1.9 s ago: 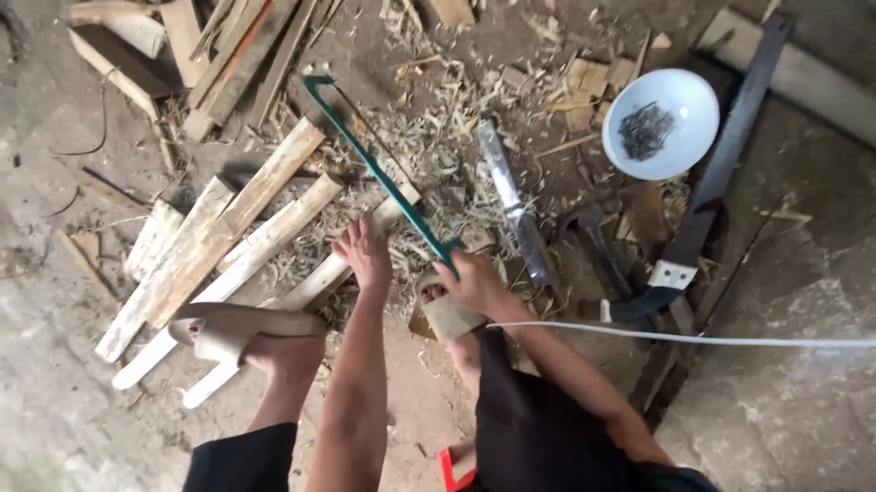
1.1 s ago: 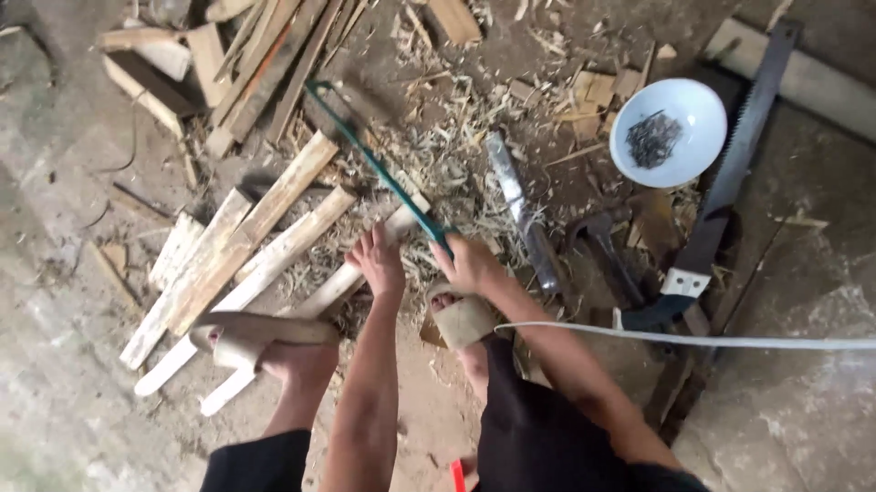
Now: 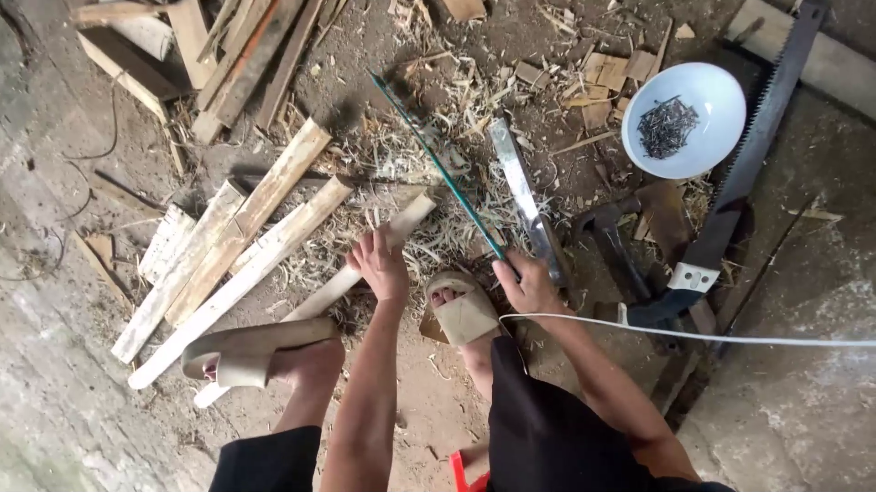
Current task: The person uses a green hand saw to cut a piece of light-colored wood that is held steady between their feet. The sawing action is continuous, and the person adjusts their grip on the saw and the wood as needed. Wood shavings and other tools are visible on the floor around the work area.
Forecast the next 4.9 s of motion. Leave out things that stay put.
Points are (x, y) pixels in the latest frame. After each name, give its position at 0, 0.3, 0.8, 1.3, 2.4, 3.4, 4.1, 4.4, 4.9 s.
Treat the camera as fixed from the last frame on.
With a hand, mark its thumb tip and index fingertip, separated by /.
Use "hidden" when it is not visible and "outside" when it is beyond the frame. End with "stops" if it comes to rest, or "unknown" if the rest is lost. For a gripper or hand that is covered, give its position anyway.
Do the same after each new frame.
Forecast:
green hacksaw: (442, 172) (420, 200) (420, 218) (418, 216) (414, 213) (424, 207) (429, 215) (433, 220) (431, 203)
left hand: (401, 246)/(387, 229) (408, 240)/(396, 231) (413, 249)/(395, 230) (420, 237)/(396, 228) (432, 208)/(413, 217) stops
right hand: (497, 263)/(502, 276) (487, 289)/(500, 292) (489, 309)/(505, 308) (488, 308)/(502, 305) (483, 301)/(500, 303) (491, 285)/(504, 291) (504, 299)/(510, 294) (509, 300)/(521, 301) (501, 279)/(512, 293)

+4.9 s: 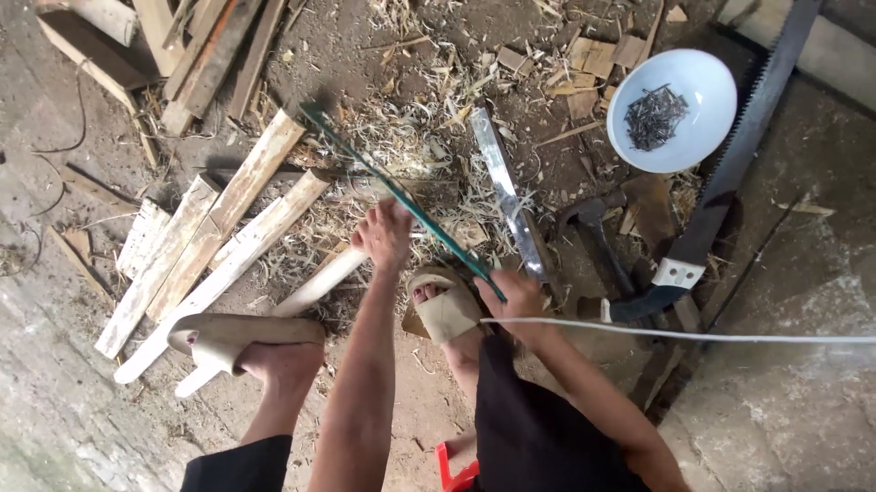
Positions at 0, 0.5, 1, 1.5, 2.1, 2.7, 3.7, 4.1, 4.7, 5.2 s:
green hacksaw: (404, 201) (403, 211) (394, 202) (381, 185) (355, 163) (396, 202) (387, 191) (395, 206) (390, 196) (394, 210)
left hand: (410, 208)/(393, 207) (401, 207)/(377, 209) (395, 209)/(383, 211) (400, 209)/(382, 212) (394, 209)/(381, 211) (401, 208)/(384, 214) (403, 209)/(381, 212) (405, 216)/(379, 215) (396, 214)/(370, 202) (392, 188)/(378, 205)
right hand: (476, 279)/(488, 293) (473, 293)/(488, 302) (459, 284)/(475, 296) (442, 268)/(455, 275) (428, 252)/(446, 262) (454, 284)/(469, 298) (456, 274)/(465, 285) (486, 239)/(492, 241) (465, 275)/(478, 279) (476, 290)/(487, 288)

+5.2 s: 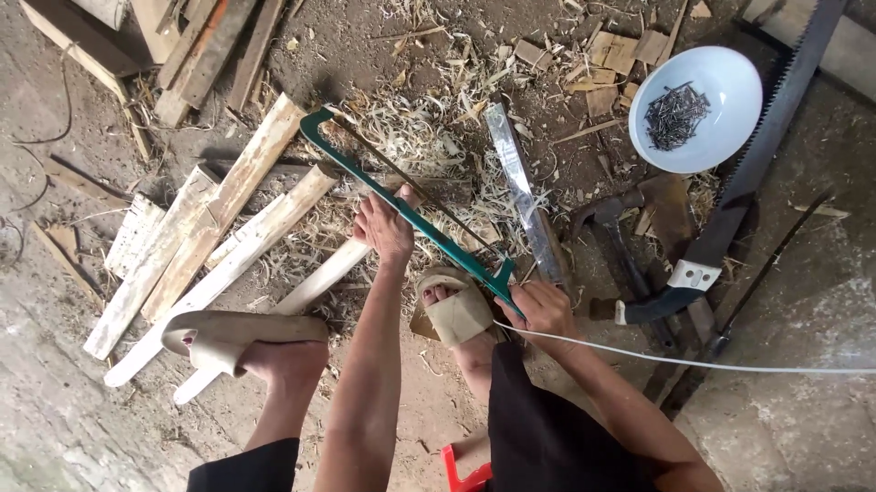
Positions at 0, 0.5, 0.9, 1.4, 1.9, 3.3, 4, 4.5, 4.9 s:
green hacksaw: (412, 212) (407, 210) (410, 208) (403, 194) (434, 163) (387, 156) (430, 208) (411, 178) (411, 186)
light-colored wooden slat: (297, 298) (298, 296) (297, 295) (288, 297) (285, 283) (291, 293) stops
left hand: (406, 188)/(389, 204) (406, 186)/(391, 195) (416, 197)/(399, 210) (418, 204)/(393, 209) (400, 203)/(378, 205) (400, 191)/(373, 202) (398, 188)/(373, 199) (399, 192)/(376, 197) (400, 203)/(377, 200)
right hand: (498, 297)/(508, 295) (494, 294)/(505, 293) (488, 297)/(498, 301) (473, 290)/(486, 300) (498, 256)/(503, 283) (446, 252)/(458, 266) (482, 300)/(492, 305) (468, 272)/(478, 290) (469, 274)/(476, 294)

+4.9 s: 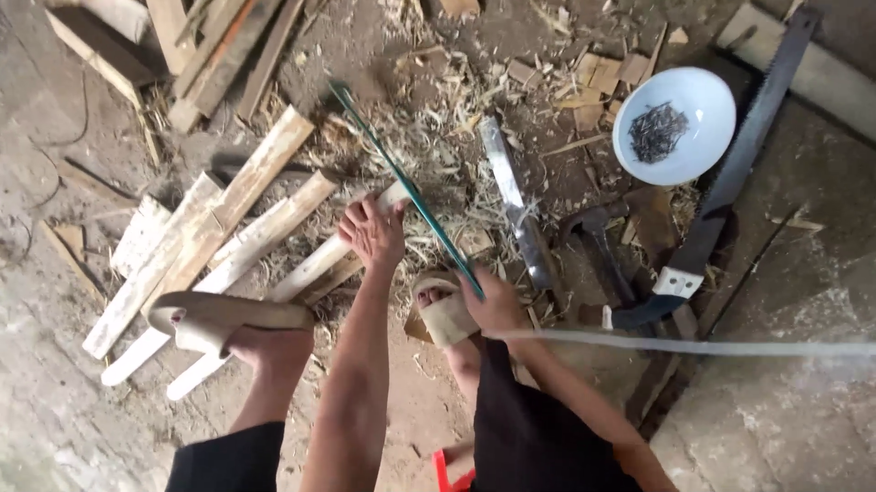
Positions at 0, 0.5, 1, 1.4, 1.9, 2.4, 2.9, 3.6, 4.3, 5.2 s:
green hacksaw: (407, 187) (399, 179) (381, 152) (399, 186) (371, 177) (428, 149) (404, 176) (404, 205) (411, 201) (401, 200)
left hand: (397, 206)/(375, 203) (397, 207)/(374, 201) (398, 213)/(376, 204) (396, 215)/(374, 212) (375, 204)/(359, 193) (382, 216)/(367, 201) (387, 223)/(369, 209) (381, 221)/(368, 213) (372, 215)/(365, 212) (372, 213)/(368, 209)
right hand: (460, 271)/(467, 291) (453, 272)/(462, 274) (438, 249)/(448, 260) (457, 281)/(463, 286) (435, 269)/(439, 273) (472, 238)/(483, 250) (455, 275)/(466, 282) (452, 300)/(467, 300) (455, 298)/(468, 300) (448, 304)/(461, 305)

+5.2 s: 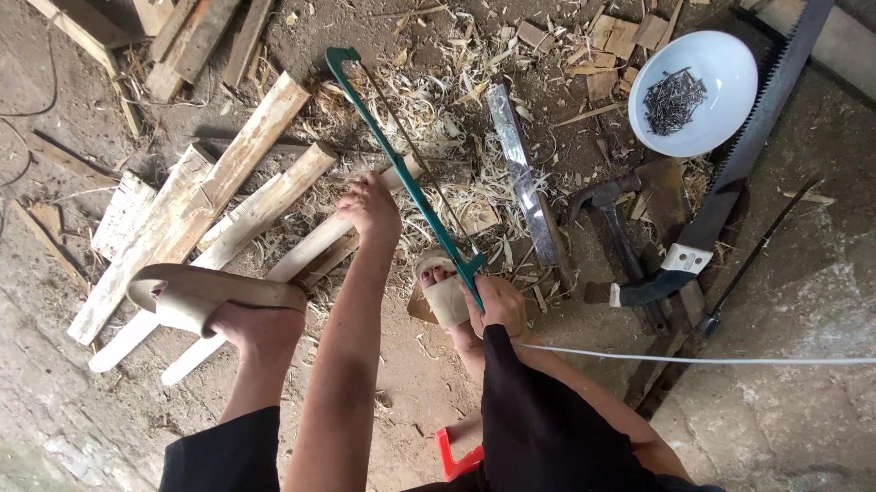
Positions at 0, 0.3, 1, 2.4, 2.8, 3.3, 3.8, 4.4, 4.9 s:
green hacksaw: (408, 178) (409, 182) (399, 167) (382, 164) (416, 102) (462, 109) (453, 131) (432, 169) (410, 169)
left hand: (374, 192)/(369, 187) (373, 191)/(369, 188) (373, 198)/(369, 190) (368, 189)/(366, 184) (370, 187)/(364, 180) (421, 147)/(419, 147) (405, 172)/(395, 162) (410, 190)/(396, 171) (408, 187)/(391, 171)
right hand: (460, 287)/(472, 288) (462, 289)/(474, 288) (462, 277)/(471, 280) (439, 276)/(451, 277) (459, 221)/(465, 229) (498, 222)/(501, 238) (491, 244)/(502, 266) (479, 272)/(489, 285) (458, 270)/(473, 288)

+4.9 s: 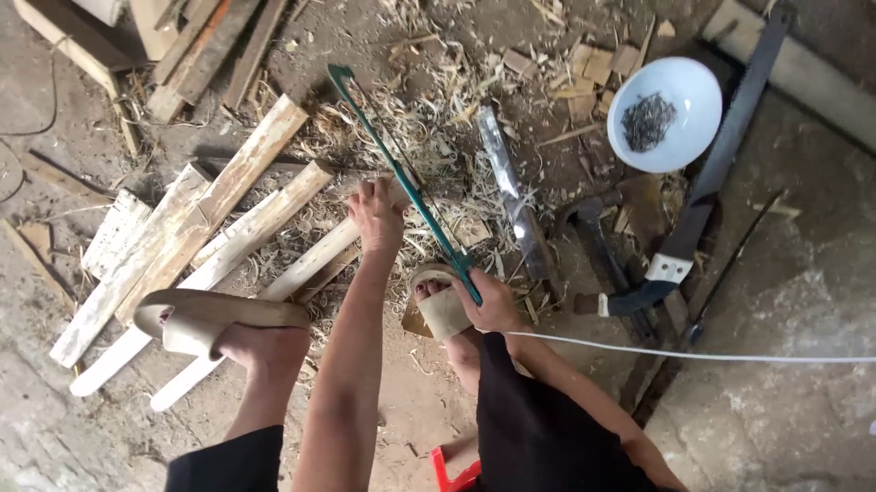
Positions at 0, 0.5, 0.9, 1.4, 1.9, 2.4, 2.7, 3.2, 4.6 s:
green hacksaw: (407, 183) (438, 195) (406, 166) (398, 153) (401, 174) (379, 124) (407, 169) (413, 183) (410, 147)
light-colored wooden slat: (282, 290) (291, 284) (294, 286) (287, 290) (281, 288) (283, 270) (286, 273) (286, 284) (292, 289)
left hand: (403, 202)/(387, 187) (399, 201)/(390, 192) (402, 208)/(391, 188) (404, 210)/(392, 186) (387, 192)/(377, 178) (384, 191)/(376, 182) (384, 188)/(378, 178) (382, 190)/(374, 174) (384, 204)/(376, 176)
right hand: (453, 279)/(468, 296) (474, 278)/(486, 283) (450, 255)/(469, 272) (441, 243)/(459, 268) (449, 262)/(457, 274) (437, 237)/(446, 232) (461, 263)/(469, 269) (469, 267)/(481, 281) (472, 226)/(482, 246)

